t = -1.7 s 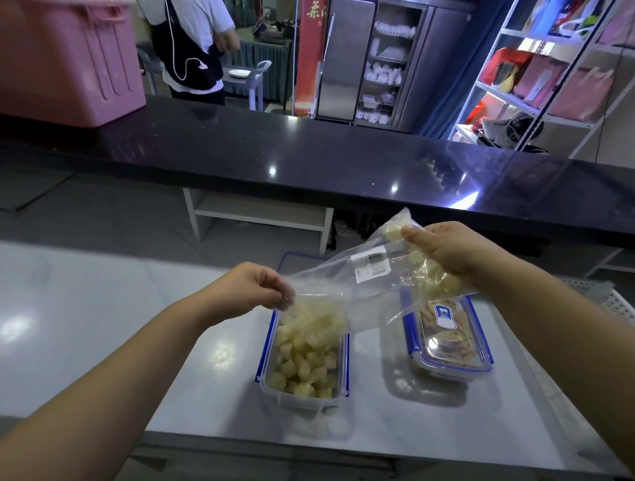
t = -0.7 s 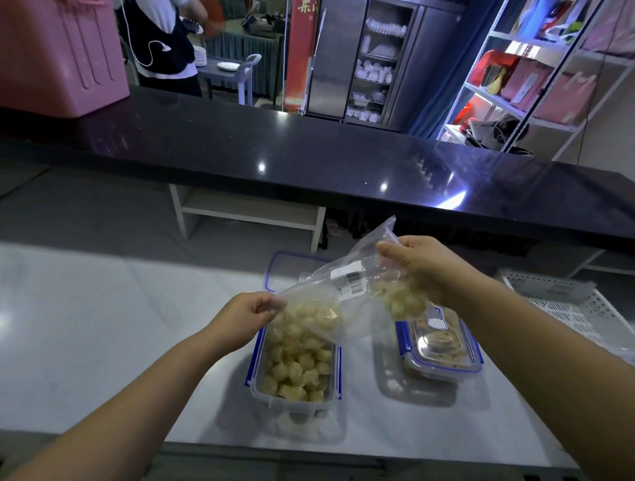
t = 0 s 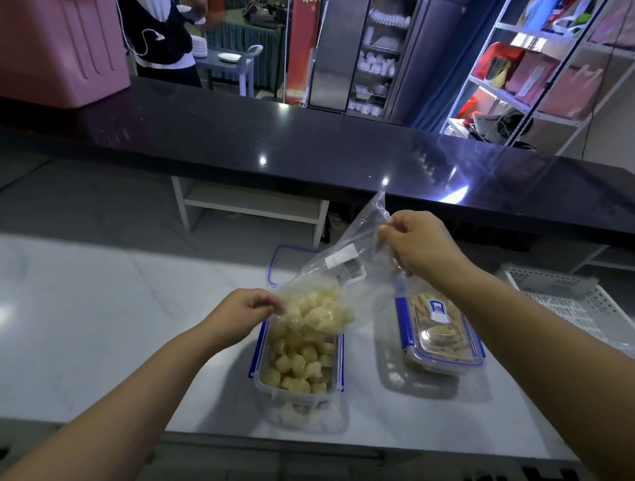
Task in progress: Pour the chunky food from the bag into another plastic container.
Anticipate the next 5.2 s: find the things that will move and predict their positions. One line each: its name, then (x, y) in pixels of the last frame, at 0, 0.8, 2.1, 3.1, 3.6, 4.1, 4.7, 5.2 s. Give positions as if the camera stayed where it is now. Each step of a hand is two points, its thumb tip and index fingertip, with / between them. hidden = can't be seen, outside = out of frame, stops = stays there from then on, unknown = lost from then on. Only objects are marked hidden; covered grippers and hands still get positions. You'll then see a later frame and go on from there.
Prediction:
clear plastic bag with barcode label: (339, 276) (349, 260) (301, 310) (308, 337) (317, 331) (314, 350) (318, 328) (350, 287)
left hand: (272, 309)/(286, 310) (279, 288)/(291, 288) (276, 310)/(283, 305) (285, 337)/(284, 340) (291, 328)/(293, 332) (288, 340)/(290, 339) (289, 321)/(290, 324) (313, 274)/(314, 276)
right hand: (381, 226)/(383, 242) (385, 210)/(386, 222) (309, 303)/(316, 272) (316, 337)/(316, 307) (323, 325)/(323, 295) (316, 350)/(317, 315) (327, 313)/(329, 293) (366, 274)/(363, 266)

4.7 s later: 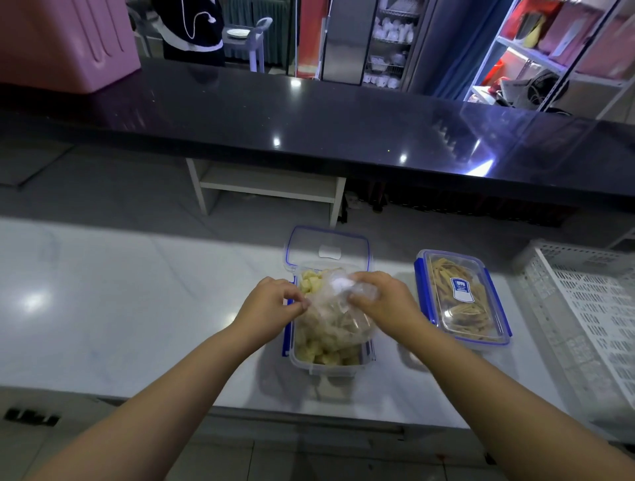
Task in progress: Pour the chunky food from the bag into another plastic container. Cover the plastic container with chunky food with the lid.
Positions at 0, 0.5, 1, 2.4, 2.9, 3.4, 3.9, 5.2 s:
clear plastic bag with barcode label: (337, 307) (369, 266) (419, 251) (564, 294) (589, 292) stops
clear lid with blue rim: (328, 250) (328, 250) (328, 250) (328, 250) (328, 250) (328, 250) (329, 202) (369, 318)
left hand: (308, 301)/(309, 304) (331, 253)/(332, 255) (385, 231)/(383, 234) (583, 264)/(583, 255) (389, 244)/(391, 238) (305, 271)/(311, 256) (304, 270)/(298, 255) (305, 311)/(307, 311)
right hand: (347, 292)/(347, 273) (386, 252)/(383, 243) (468, 254)/(469, 240) outside/(634, 262) (441, 243)/(424, 242) (363, 270)/(355, 267) (377, 254)/(380, 258) (370, 328)/(375, 333)

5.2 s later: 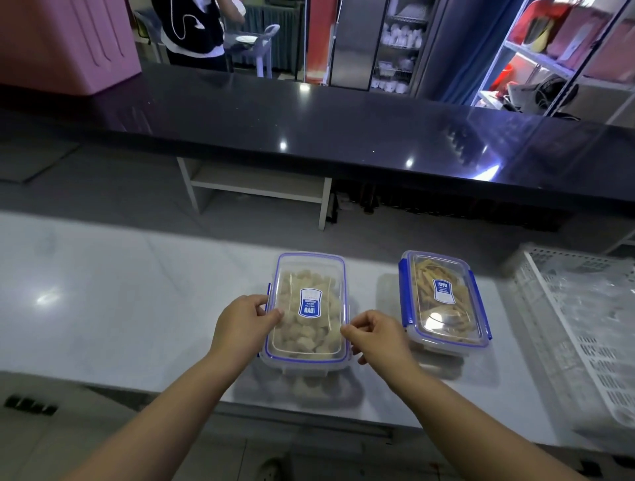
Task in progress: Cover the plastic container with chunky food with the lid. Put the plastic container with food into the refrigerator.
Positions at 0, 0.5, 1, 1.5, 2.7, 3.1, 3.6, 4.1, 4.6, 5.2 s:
clear container with blue clips for chunky food: (309, 325) (307, 328) (307, 326) (309, 326) (308, 326) (310, 327) (309, 327) (307, 322) (345, 296) (480, 296)
clear lid with blue rim: (310, 307) (308, 311) (308, 309) (309, 311) (309, 312) (310, 313) (310, 313) (309, 311) (349, 288) (494, 284)
left hand: (278, 307)/(281, 306) (280, 310)/(275, 306) (279, 308)/(271, 311) (280, 313)/(265, 308) (284, 316)/(270, 301) (279, 311)/(279, 290) (279, 310)/(281, 291) (290, 313)/(276, 313) (334, 298)/(322, 283) (469, 273)/(460, 252)
right hand: (343, 326)/(348, 330) (338, 326)/(347, 328) (338, 322)/(346, 327) (337, 327)/(347, 288) (331, 315)/(344, 311) (333, 312)/(343, 304) (333, 308)/(339, 299) (336, 323)/(341, 321) (385, 318)/(386, 314) (530, 317)/(529, 313)

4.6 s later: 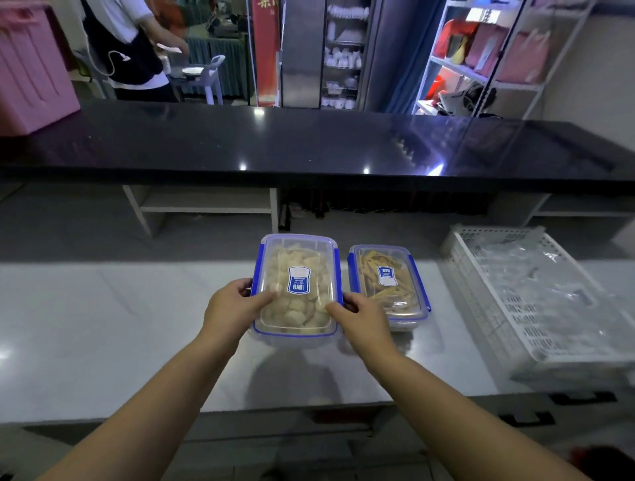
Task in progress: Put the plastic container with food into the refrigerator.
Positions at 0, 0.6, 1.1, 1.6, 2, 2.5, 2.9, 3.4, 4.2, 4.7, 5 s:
clear container with blue clips for chunky food: (297, 293) (408, 262) (563, 390) outside outside outside outside outside outside outside hidden
clear lid with blue rim: (298, 284) (414, 252) (580, 379) outside outside outside outside outside outside outside hidden
left hand: (277, 290)/(266, 280) (389, 250)/(384, 235) (538, 360)/(536, 340) outside outside outside outside outside outside outside unknown
right hand: (326, 302)/(329, 299) (440, 279)/(438, 275) (614, 436)/outside outside outside outside outside unknown

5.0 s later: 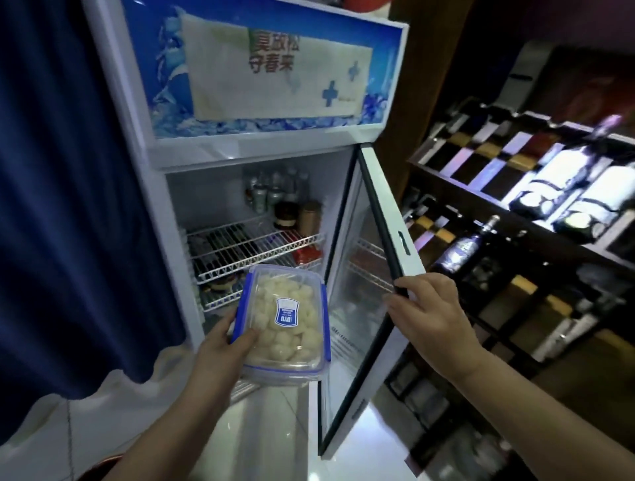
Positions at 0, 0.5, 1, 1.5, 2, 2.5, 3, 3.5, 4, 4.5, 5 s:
clear container with blue clips for chunky food: (284, 330) (399, 335) (411, 327) (303, 292) (253, 250) (230, 229) (220, 233) (222, 229) (221, 236) (221, 236) hidden
clear lid with blue rim: (286, 317) (404, 324) (415, 317) (304, 282) (252, 241) (228, 221) (218, 227) (220, 222) (217, 228) (217, 228) hidden
glass refrigerator door: (367, 303) (402, 287) (359, 247) (359, 247) (359, 247) (359, 247) (359, 247) (359, 247) (359, 247) (359, 247) hidden
left hand: (258, 329)/(252, 303) (378, 333)/(363, 310) (390, 326)/(374, 305) (286, 295)/(271, 282) (239, 252)/(231, 251) (225, 236)/(216, 234) (220, 246)/(216, 248) (224, 251)/(216, 245) (190, 299)/(186, 290) (149, 412)/(125, 397) unknown
right hand: (394, 297)/(393, 298) (534, 295)/(529, 274) (501, 302)/(492, 294) (330, 296)/(330, 292) (273, 255)/(272, 252) (247, 233)/(245, 232) (234, 236)/(237, 234) (245, 240)/(245, 237) (282, 280)/(269, 269) (239, 318)/(228, 320) outside

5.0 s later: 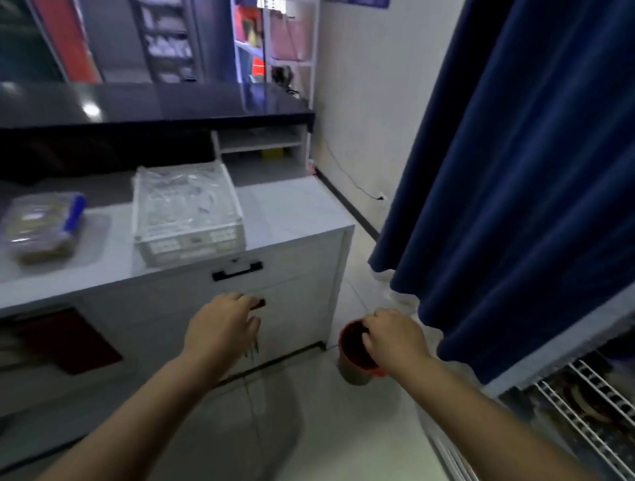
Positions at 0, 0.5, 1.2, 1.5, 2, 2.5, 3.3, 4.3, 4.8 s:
lidded clear container of food strips: (42, 226) (42, 226) (42, 226) (42, 226) (42, 223) (55, 226) (98, 201) (309, 381) (446, 404)
left hand: (260, 308)/(260, 290) outside outside outside outside (2, 213)/(1, 216) (40, 190)/(50, 184) (265, 368)/(271, 350) (423, 369)/(426, 358)
right hand: (365, 324)/(365, 323) (159, 307)/(171, 307) (44, 249)/(57, 250) (45, 203)/(51, 204) (30, 203)/(52, 194) (40, 205)/(58, 213) (72, 192)/(85, 195) (303, 412)/(304, 419) (452, 428)/(445, 429)

